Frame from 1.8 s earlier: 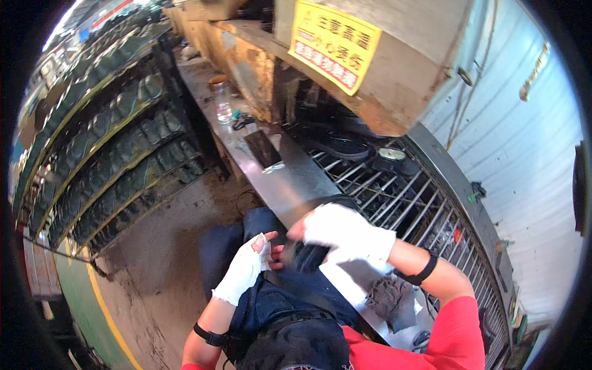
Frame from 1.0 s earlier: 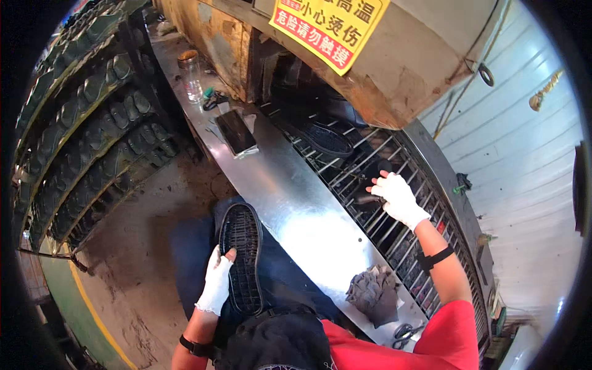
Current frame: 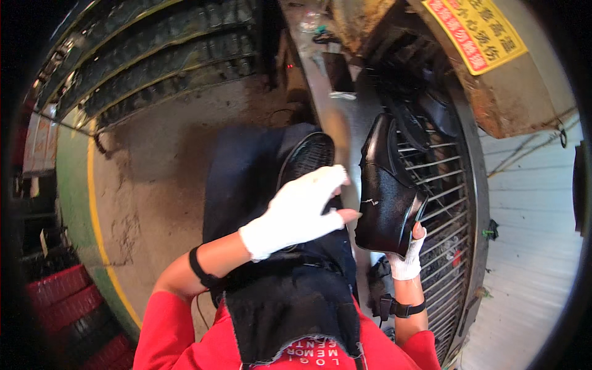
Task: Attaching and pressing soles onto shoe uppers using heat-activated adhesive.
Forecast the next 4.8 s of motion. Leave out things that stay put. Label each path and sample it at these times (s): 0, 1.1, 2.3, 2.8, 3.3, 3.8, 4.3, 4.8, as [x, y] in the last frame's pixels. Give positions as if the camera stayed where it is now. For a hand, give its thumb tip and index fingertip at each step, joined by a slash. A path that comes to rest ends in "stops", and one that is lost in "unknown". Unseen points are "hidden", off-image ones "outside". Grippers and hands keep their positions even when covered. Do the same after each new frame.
black rubber sole: [305, 165] [305, 165] [271, 143] [274, 134] [266, 139] [260, 173] [321, 148] [266, 119]
black leather shoe upper: [387, 190] [325, 209] [313, 190] [303, 193] [284, 197] [257, 239] [316, 224] [295, 184]
left hand: [345, 211]/[340, 184] [284, 148]/[336, 132] [250, 91]/[293, 87] [258, 111]/[308, 107] [261, 202]/[276, 123] [210, 229]/[242, 138] [298, 232]/[317, 144] [318, 171]/[266, 95]
right hand: [418, 225]/[392, 196] [373, 240]/[337, 208] [369, 177]/[303, 189] [344, 192]/[311, 194] [321, 198]/[298, 202] [294, 214]/[314, 207] [349, 191]/[367, 132] [322, 258]/[333, 164]

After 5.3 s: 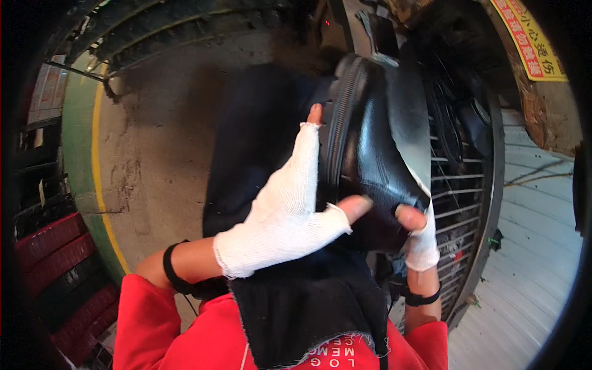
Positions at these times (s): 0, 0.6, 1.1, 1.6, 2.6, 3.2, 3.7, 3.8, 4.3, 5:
black rubber sole: [340, 139] [309, 145] [318, 148] [325, 126] [342, 127] [437, 244] hidden hidden hidden hidden
black leather shoe upper: [381, 166] [333, 158] [327, 100] [322, 112] [392, 161] [445, 244] [460, 256] stops
black rubber sole: [447, 122] [447, 122] [447, 122] [447, 122] [447, 122] [447, 122] [445, 189] [438, 207] [309, 148] [312, 146]
black leather shoe upper: [476, 125] [476, 125] [476, 125] [476, 125] [476, 125] [476, 125] [476, 125] [476, 125] [473, 124] [461, 160]
left hand: [359, 207]/[313, 108] [282, 157]/[304, 126] [309, 161]/[321, 116] [324, 139]/[319, 100] [365, 248]/[439, 239] [279, 159]/[291, 142] [351, 188]/[379, 134] [364, 210]/[409, 141] [304, 148]/[306, 150] [311, 145]/[314, 143]
right hand: [393, 216]/[386, 172] [338, 124]/[347, 100] [343, 154]/[345, 126] [337, 140]/[345, 121] [449, 167]/[413, 165] [449, 229]/[462, 221] [444, 174]/[452, 153] [469, 172]/[454, 154] [467, 128]/[483, 108] [458, 176]/[464, 174]

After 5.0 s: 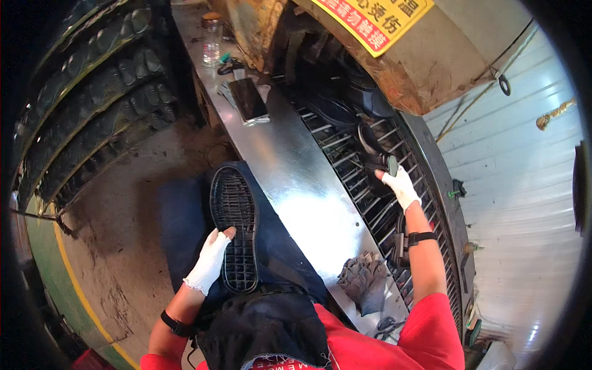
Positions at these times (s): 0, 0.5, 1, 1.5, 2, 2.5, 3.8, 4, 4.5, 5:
black rubber sole: [235, 228] [236, 255] [220, 248] [224, 236] [190, 183] [188, 190] [242, 192] [248, 221] [213, 195] [245, 204]
black leather shoe upper: [376, 155] [323, 197] [258, 225] [303, 211] [250, 235] [237, 240] [258, 277] [265, 291] [254, 251] [270, 224]
left hand: [232, 229]/[237, 223] [232, 198]/[226, 169] [217, 185]/[217, 164] [192, 175]/[224, 161] [168, 163]/[211, 145] [161, 181]/[211, 156] [251, 278]/[251, 183] [292, 281]/[272, 188] [242, 247]/[180, 186] [271, 269]/[206, 208]
right hand: [379, 171]/[386, 164] [348, 236]/[340, 214] [278, 225]/[255, 226] [325, 198]/[292, 209] [273, 211]/[243, 224] [273, 213]/[243, 229] [265, 226]/[263, 153] [270, 261]/[241, 208] [290, 278]/[271, 225] [303, 270]/[289, 218]

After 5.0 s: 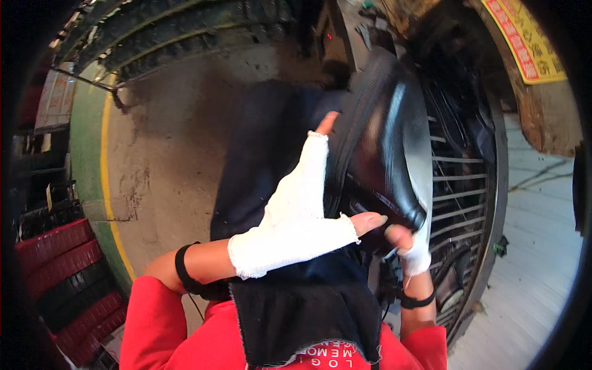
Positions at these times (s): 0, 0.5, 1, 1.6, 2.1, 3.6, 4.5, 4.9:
black rubber sole: [350, 139] [317, 158] [324, 164] [328, 121] [326, 136] [470, 256] stops
black leather shoe upper: [388, 166] [341, 173] [323, 117] [326, 102] [322, 111] [456, 268] stops
black rubber sole: [450, 120] [450, 120] [450, 120] [450, 120] [450, 120] [450, 120] [375, 177] [408, 174]
left hand: [367, 214]/[329, 114] [295, 189]/[325, 183] [320, 190]/[324, 140] [323, 140]/[316, 111] [327, 184]/[322, 94] [302, 153]/[313, 147] [339, 139]/[346, 124] [337, 151]/[342, 143]
right hand: [386, 233]/[386, 175] [340, 142]/[348, 108] [350, 176]/[350, 151] [339, 139]/[347, 121] [339, 163]/[335, 114] [437, 196]/[447, 185] [380, 210]/[389, 161] [393, 190]/[411, 151]

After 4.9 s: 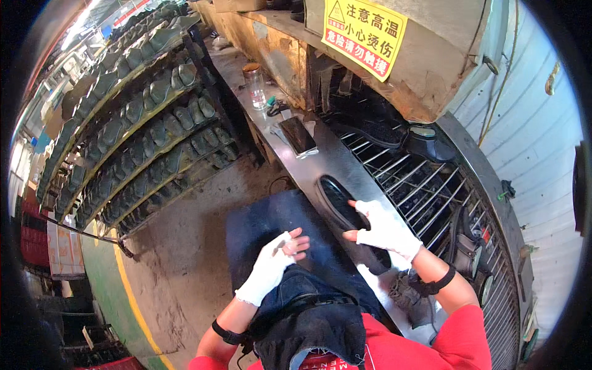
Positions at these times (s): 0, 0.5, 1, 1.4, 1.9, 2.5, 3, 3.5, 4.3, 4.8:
black rubber sole: [352, 222] [288, 251] [294, 248] [294, 247] [290, 278] [292, 253] [268, 222] [262, 200] [242, 219] [271, 222]
black leather shoe upper: [430, 144] [436, 149] [435, 175] [428, 177] [347, 240] [333, 230] [343, 231] [319, 243] [260, 272] [280, 277]
left hand: [293, 238]/[300, 228] [287, 253]/[291, 250] [292, 252]/[297, 247] [294, 250]/[296, 243] [281, 208]/[278, 187] [290, 209]/[282, 195] [231, 189]/[263, 172] [241, 187]/[277, 174] [220, 275]/[216, 200] [247, 269]/[258, 221]
right hand: [349, 239]/[352, 201] [389, 134]/[398, 117] [432, 183]/[427, 177] [426, 186]/[427, 190] [367, 266]/[366, 236] [342, 232]/[333, 233] [353, 214]/[322, 233] [330, 225]/[312, 236] [287, 252]/[300, 268] [317, 264]/[305, 238]

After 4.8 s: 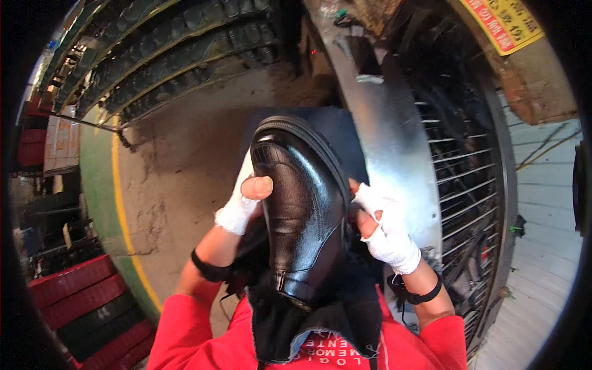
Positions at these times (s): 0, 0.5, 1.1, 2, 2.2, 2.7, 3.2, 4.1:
black rubber sole: [310, 139] [348, 166] [296, 93] [330, 186] [320, 179] [333, 240] [328, 179] [320, 164]
black leather shoe upper: [298, 213] [360, 243] [334, 170] [358, 186] [341, 184] [315, 158] [317, 122] [382, 174]
left hand: [269, 196]/[297, 132] [389, 234]/[394, 129] [352, 141]/[298, 61] [300, 219]/[330, 206] [296, 205]/[312, 181] [316, 254]/[325, 210] [319, 165]/[309, 136] [371, 259]/[432, 235]
right hand: [354, 214]/[350, 175] [372, 199]/[367, 145] [346, 245]/[361, 145] [363, 166]/[353, 135] [335, 146]/[339, 122] [352, 247]/[348, 214] [332, 161]/[338, 141] [430, 174]/[403, 177]

